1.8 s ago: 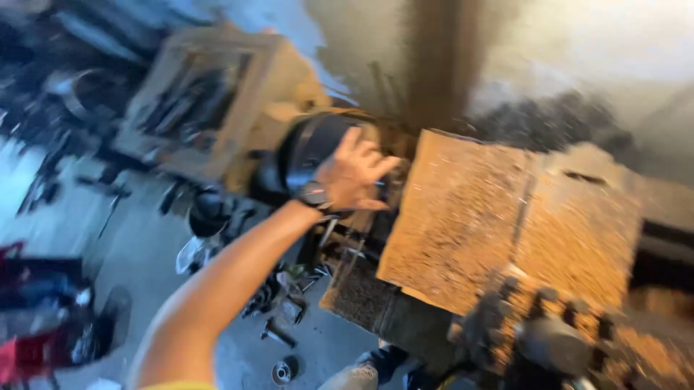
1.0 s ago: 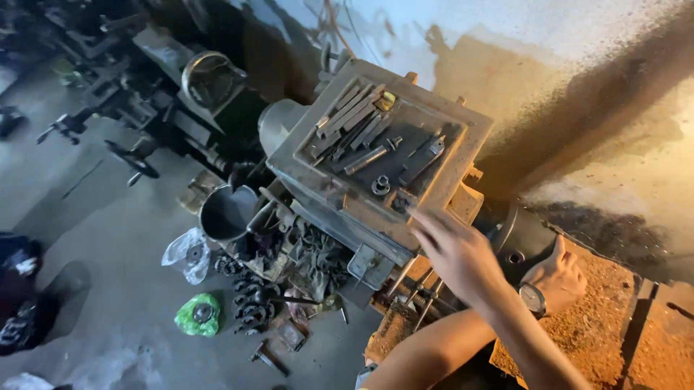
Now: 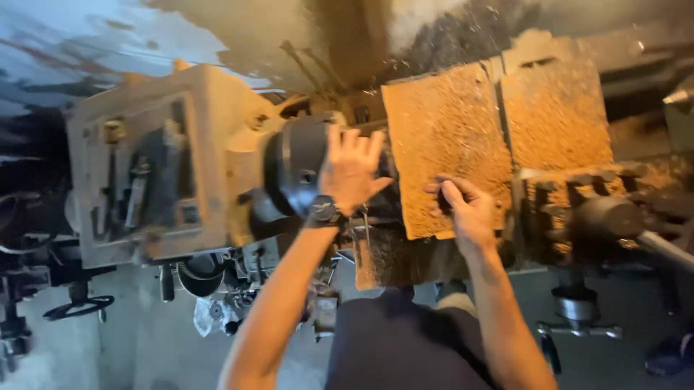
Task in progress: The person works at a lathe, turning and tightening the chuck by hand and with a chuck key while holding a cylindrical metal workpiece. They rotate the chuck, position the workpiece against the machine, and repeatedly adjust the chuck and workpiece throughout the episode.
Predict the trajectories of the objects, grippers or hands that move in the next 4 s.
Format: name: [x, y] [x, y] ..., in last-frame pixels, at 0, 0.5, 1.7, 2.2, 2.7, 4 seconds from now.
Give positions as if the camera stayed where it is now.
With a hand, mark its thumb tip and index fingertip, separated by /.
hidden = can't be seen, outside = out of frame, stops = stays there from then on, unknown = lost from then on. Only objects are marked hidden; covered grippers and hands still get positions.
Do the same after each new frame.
small steel bushing: [445, 200] [410, 187] [390, 161] [384, 164] [386, 158] [387, 155]
right hand: [446, 184]/[434, 178] [417, 186]/[410, 176] [387, 167]/[386, 154] [378, 161]/[379, 156] [380, 160]/[380, 151] [377, 156]/[379, 148]

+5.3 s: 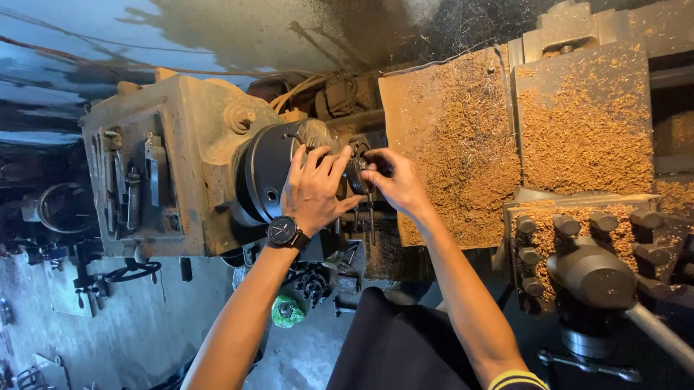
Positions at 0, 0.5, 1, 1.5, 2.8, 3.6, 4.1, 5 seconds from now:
small steel bushing: [371, 166] [371, 168] [373, 168] [371, 169] hidden [419, 143] [436, 196] [426, 220]
left hand: [361, 200]/[346, 146] [361, 200]/[346, 146] [359, 202]/[345, 145] [358, 204]/[344, 148] [389, 187]/[379, 150] [407, 148]/[392, 98] [399, 284]/[389, 263] [413, 287]/[409, 257]
right hand: [364, 175]/[367, 156] [367, 173]/[369, 163] [364, 176]/[368, 159] [362, 179]/[365, 157] [421, 126]/[420, 123] [411, 123]/[419, 133] [438, 174]/[432, 183] [419, 208]/[417, 215]

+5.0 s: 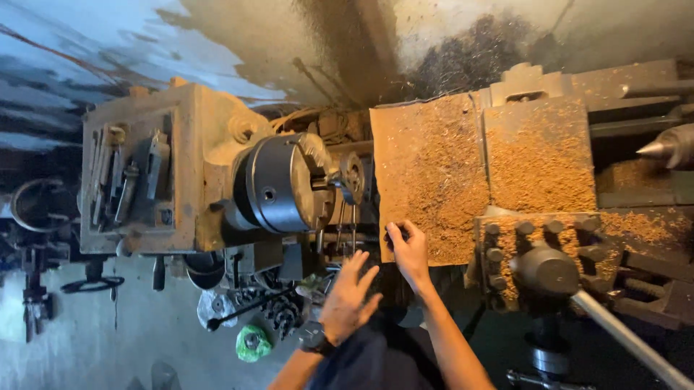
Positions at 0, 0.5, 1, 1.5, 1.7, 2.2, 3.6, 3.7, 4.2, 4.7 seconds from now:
thin metal scraper tool: hidden hidden hidden [376, 241] [383, 193] [361, 197] [370, 251] [368, 252] [371, 248] [378, 243]
left hand: [378, 296]/[376, 266] [309, 206]/[280, 147] [300, 190]/[269, 136] [301, 177]/[278, 138] [304, 180]/[280, 142] [306, 172]/[282, 139] [248, 269]/[248, 268] [246, 260]/[244, 269] [250, 260]/[245, 257] [304, 268]/[292, 251]
right hand: [388, 224]/[386, 231] [359, 250]/[360, 245] [381, 263]/[383, 275] [381, 244]/[376, 243] [391, 200]/[387, 202] [370, 199]/[369, 213] [376, 271]/[370, 262] [374, 271]/[368, 263] [377, 268]/[371, 262] [381, 262]/[377, 255]

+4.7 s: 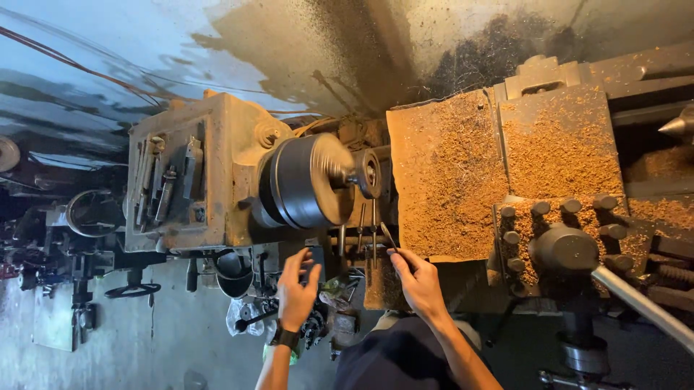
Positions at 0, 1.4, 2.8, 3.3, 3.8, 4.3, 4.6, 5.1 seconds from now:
thin metal scraper tool: [390, 239] [379, 188] [392, 240] [396, 237] [397, 239] [385, 250] [372, 267] [378, 235]
left hand: [316, 265]/[305, 249] [369, 189]/[374, 130] [268, 265]/[266, 271] [255, 278]/[251, 267] [307, 254]/[298, 236] [327, 211]/[295, 176] [345, 213]/[305, 173] [327, 194]/[309, 145]
right hand: [394, 258]/[390, 252] [380, 216]/[386, 193] [394, 268]/[393, 250] [398, 267]/[398, 247] [400, 266]/[399, 247] [392, 272]/[393, 255] [374, 280]/[377, 266] [378, 254]/[385, 234]

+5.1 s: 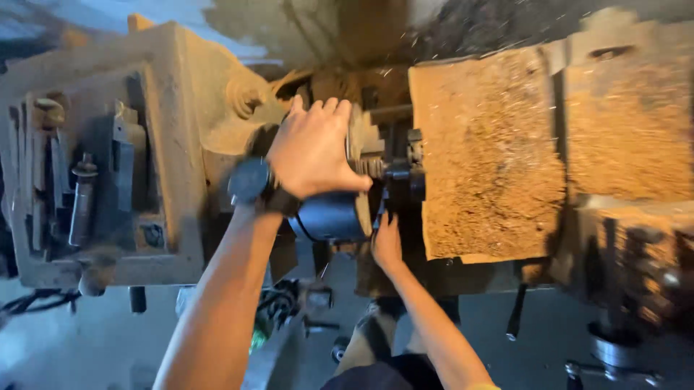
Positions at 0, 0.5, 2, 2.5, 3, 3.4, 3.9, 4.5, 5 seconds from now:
round black lathe chuck: [331, 173] [354, 160] stops
metal disc workpiece with shaft: [412, 168] [412, 168] [412, 168] [412, 168] [416, 157] [408, 157] [423, 155] stops
brass-colored metal cylinder with hole: hidden hidden hidden [663, 226] [465, 131] [430, 126] [463, 105] [451, 237] [450, 262]
small lathe switch lever: [261, 266] [261, 266] [261, 266] [261, 266] [261, 266] [261, 266] [261, 266] [261, 266] [238, 256]
left hand: [370, 180]/[340, 110] [432, 144]/[420, 93] [480, 270]/[477, 250] [482, 239]/[482, 226] [462, 177]/[438, 156] [461, 163]/[449, 142] [459, 168]/[450, 149] [340, 255]/[335, 257] [247, 259]/[240, 266]
right hand: [381, 229]/[388, 208] [569, 347]/[570, 337] unknown

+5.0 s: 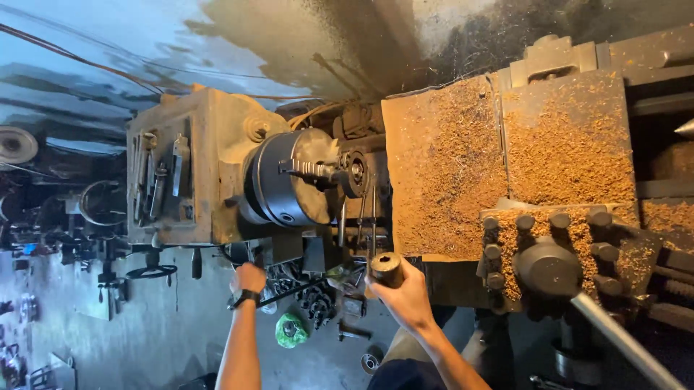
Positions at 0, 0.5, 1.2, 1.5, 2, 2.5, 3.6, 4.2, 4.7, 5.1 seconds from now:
brass-colored metal cylinder with hole: [387, 270] [395, 275] [401, 275] [403, 277] [412, 284] [409, 293] stops
left hand: [260, 264]/[256, 270] [260, 265]/[256, 261] [313, 261]/[304, 242] [327, 261]/[319, 243] [267, 261]/[251, 263] [267, 252]/[265, 264] [327, 261]/[324, 251] [326, 249]/[324, 239] [263, 181]/[244, 167] [268, 156]/[269, 160]
right hand: [368, 282]/[372, 268] [376, 285]/[381, 272] [381, 284]/[387, 270] [384, 286]/[389, 272] [392, 297]/[398, 282] [391, 305]/[397, 292] [388, 306]/[392, 292] [388, 307]/[393, 294] [387, 307]/[393, 293] [393, 305]/[402, 291]

